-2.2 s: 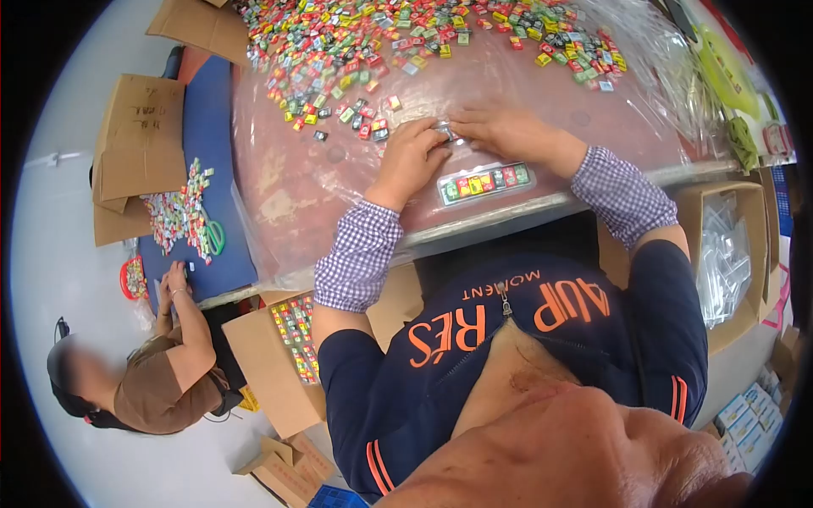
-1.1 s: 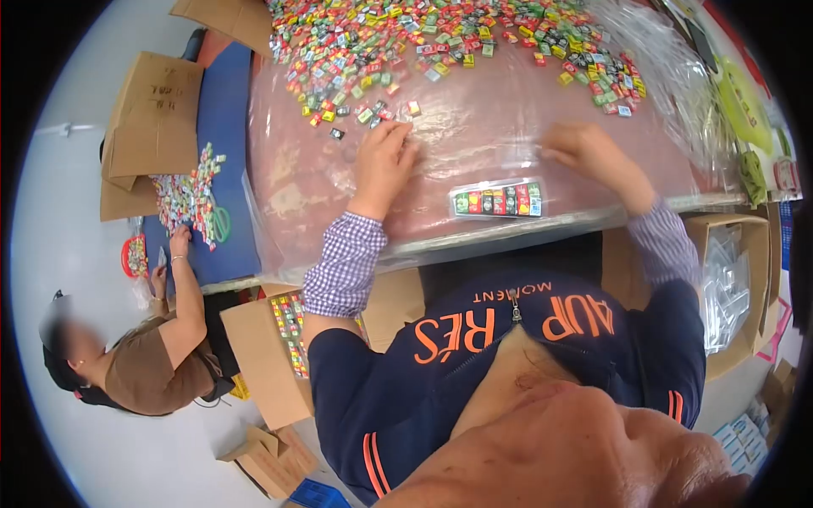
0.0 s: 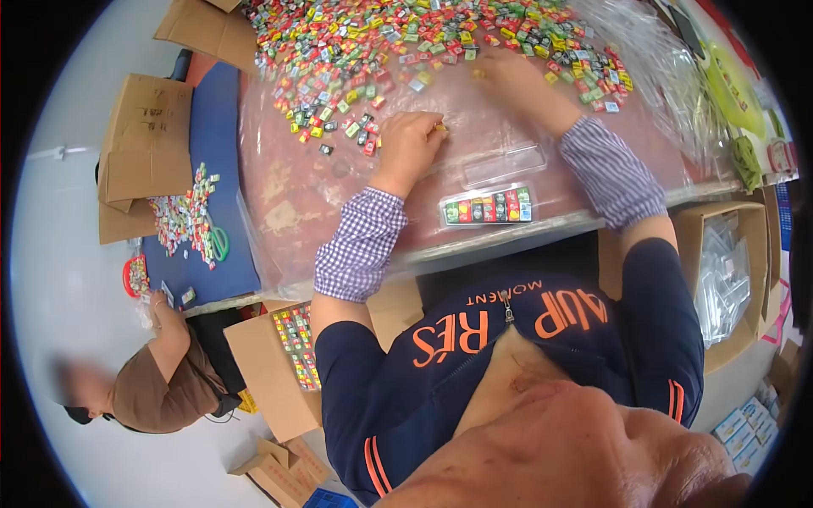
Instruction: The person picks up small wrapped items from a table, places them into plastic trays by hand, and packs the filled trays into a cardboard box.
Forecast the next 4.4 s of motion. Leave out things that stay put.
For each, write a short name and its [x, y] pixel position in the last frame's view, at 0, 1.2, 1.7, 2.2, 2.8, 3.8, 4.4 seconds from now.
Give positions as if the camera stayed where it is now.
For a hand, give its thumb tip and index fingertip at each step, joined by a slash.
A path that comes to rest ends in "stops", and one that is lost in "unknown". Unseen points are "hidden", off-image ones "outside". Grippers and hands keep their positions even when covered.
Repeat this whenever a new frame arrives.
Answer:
clear plastic tray: [503, 165] [501, 163] [496, 148] [490, 148] [490, 148] [488, 149] [482, 138]
left hand: [444, 133]/[441, 121] [489, 177]/[490, 162] [463, 144]/[465, 132] [482, 136]/[485, 124] [431, 97]/[428, 78] [476, 155]/[480, 143] [469, 162]/[475, 139]
right hand: [483, 78]/[480, 72] [532, 166]/[523, 158] [547, 107]/[538, 101] [534, 119]/[528, 105] [486, 75]/[480, 68] [502, 150]/[494, 137] [506, 111]/[500, 99]

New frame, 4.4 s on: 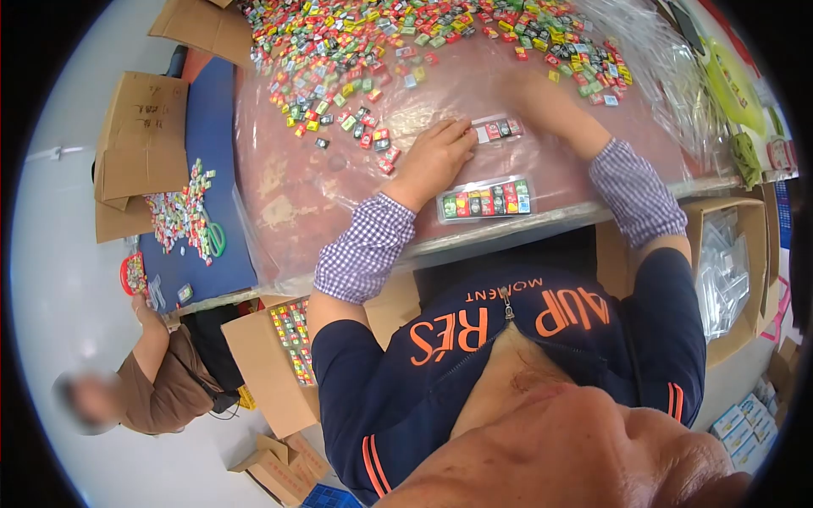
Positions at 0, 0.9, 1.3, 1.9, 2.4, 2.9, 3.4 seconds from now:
clear plastic tray: [485, 203] [482, 210] [470, 194] [392, 229] [315, 399] [327, 396] [315, 391]
clear plastic tray: [485, 201] [482, 207] [469, 190] [390, 228] [314, 398] [326, 395] [314, 391]
clear plastic tray: [483, 132] [480, 197] [472, 179] [404, 204] [316, 395] [328, 392] [316, 387]
left hand: [469, 156]/[476, 133] [466, 211]/[474, 173] [462, 209]/[459, 167] [386, 246]/[373, 232] [327, 400]/[317, 404] [337, 399]/[337, 404] [316, 402]/[314, 406]
right hand: [508, 105]/[501, 92] [506, 201]/[482, 175] [504, 187]/[470, 165] [436, 217]/[394, 201] [441, 206]/[425, 200] [424, 272]/[416, 266] [427, 264]/[425, 263]

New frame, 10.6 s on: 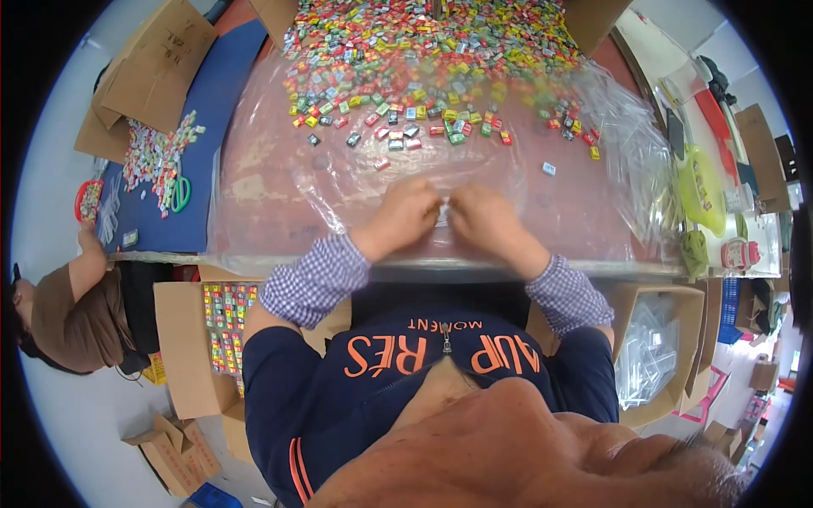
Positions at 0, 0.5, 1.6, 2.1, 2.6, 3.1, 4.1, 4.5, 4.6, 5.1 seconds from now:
clear plastic tray: [443, 213] [444, 204] [447, 196] [438, 196] [431, 199] [432, 199] [436, 198] [435, 197] [436, 197] [446, 208]
left hand: [434, 211]/[437, 203] [416, 156]/[419, 143] [430, 217]/[447, 199] [419, 217]/[434, 192] [406, 217]/[417, 182] [405, 215]/[410, 196] [410, 208]/[412, 204] [407, 202]/[406, 201] [410, 202]/[411, 200] [432, 222]/[445, 195]
right hand: [457, 206]/[459, 199] [503, 150]/[501, 139] [456, 144]/[463, 136] [455, 208]/[446, 192] [459, 210]/[455, 196] [462, 209]/[459, 198] [462, 211]/[463, 199] [461, 212]/[462, 199] [461, 212]/[461, 199] [455, 228]/[450, 202]

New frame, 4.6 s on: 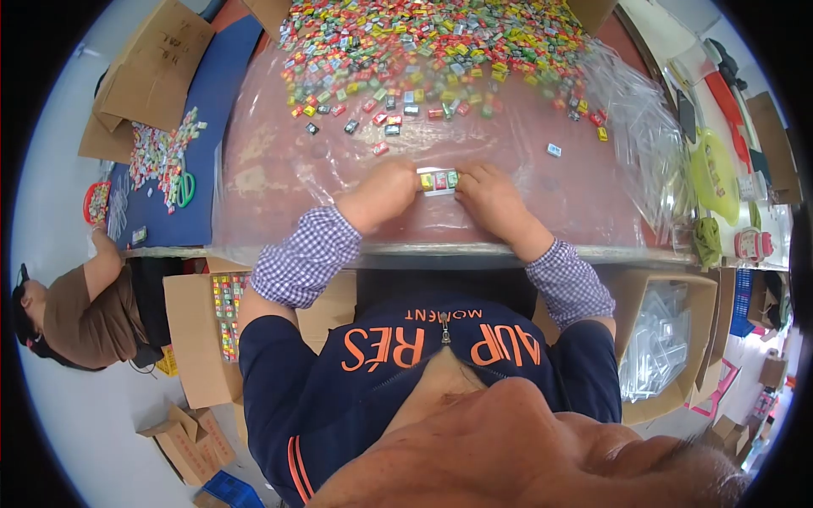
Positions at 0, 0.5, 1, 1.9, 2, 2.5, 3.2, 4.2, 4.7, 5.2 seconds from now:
clear plastic tray: [436, 182] [449, 188] [444, 197] stops
clear plastic tray: hidden hidden hidden hidden [474, 152] [464, 162] [477, 164] stops
left hand: [409, 187]/[410, 186] [431, 208]/[444, 179] [435, 165]/[440, 139] [396, 140]/[401, 126] [409, 140]/[414, 129] [453, 134]/[453, 126] [449, 171]/[466, 167] [460, 178]/[469, 165] [468, 112]/[475, 99] [464, 115]/[470, 104]
right hand: [462, 196]/[461, 183] [456, 213]/[450, 187] [506, 154]/[501, 142] [551, 149]/[545, 139] [535, 156]/[525, 146] [503, 120]/[505, 114] [505, 172]/[500, 159] [500, 172]/[498, 163] [489, 106]/[490, 102] [499, 129]/[500, 125]

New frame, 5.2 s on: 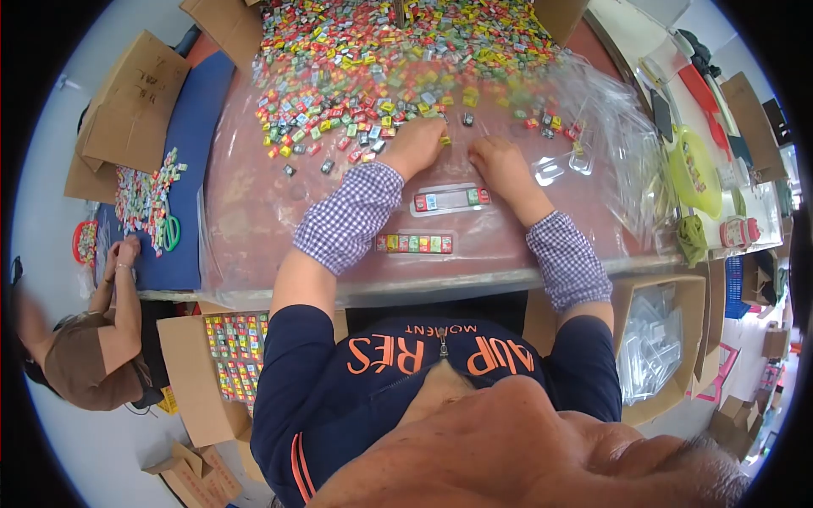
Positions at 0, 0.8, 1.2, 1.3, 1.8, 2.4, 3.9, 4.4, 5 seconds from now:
clear plastic tray: [451, 199] [451, 199] [452, 200] [452, 199] [447, 198] [426, 206] [440, 258] stops
clear plastic tray: hidden hidden hidden hidden hidden hidden [476, 191] [431, 195] [430, 191]
yellow wrapped candy: [446, 140] [438, 165] [438, 165] [438, 165] [441, 170] hidden hidden hidden hidden
left hand: [438, 145]/[443, 133] [424, 133]/[424, 122] [445, 205]/[452, 187] [445, 213]/[451, 195] [435, 217]/[440, 200] [424, 220]/[430, 198] [462, 200]/[472, 187] [399, 221]/[408, 196] [397, 220]/[402, 188]

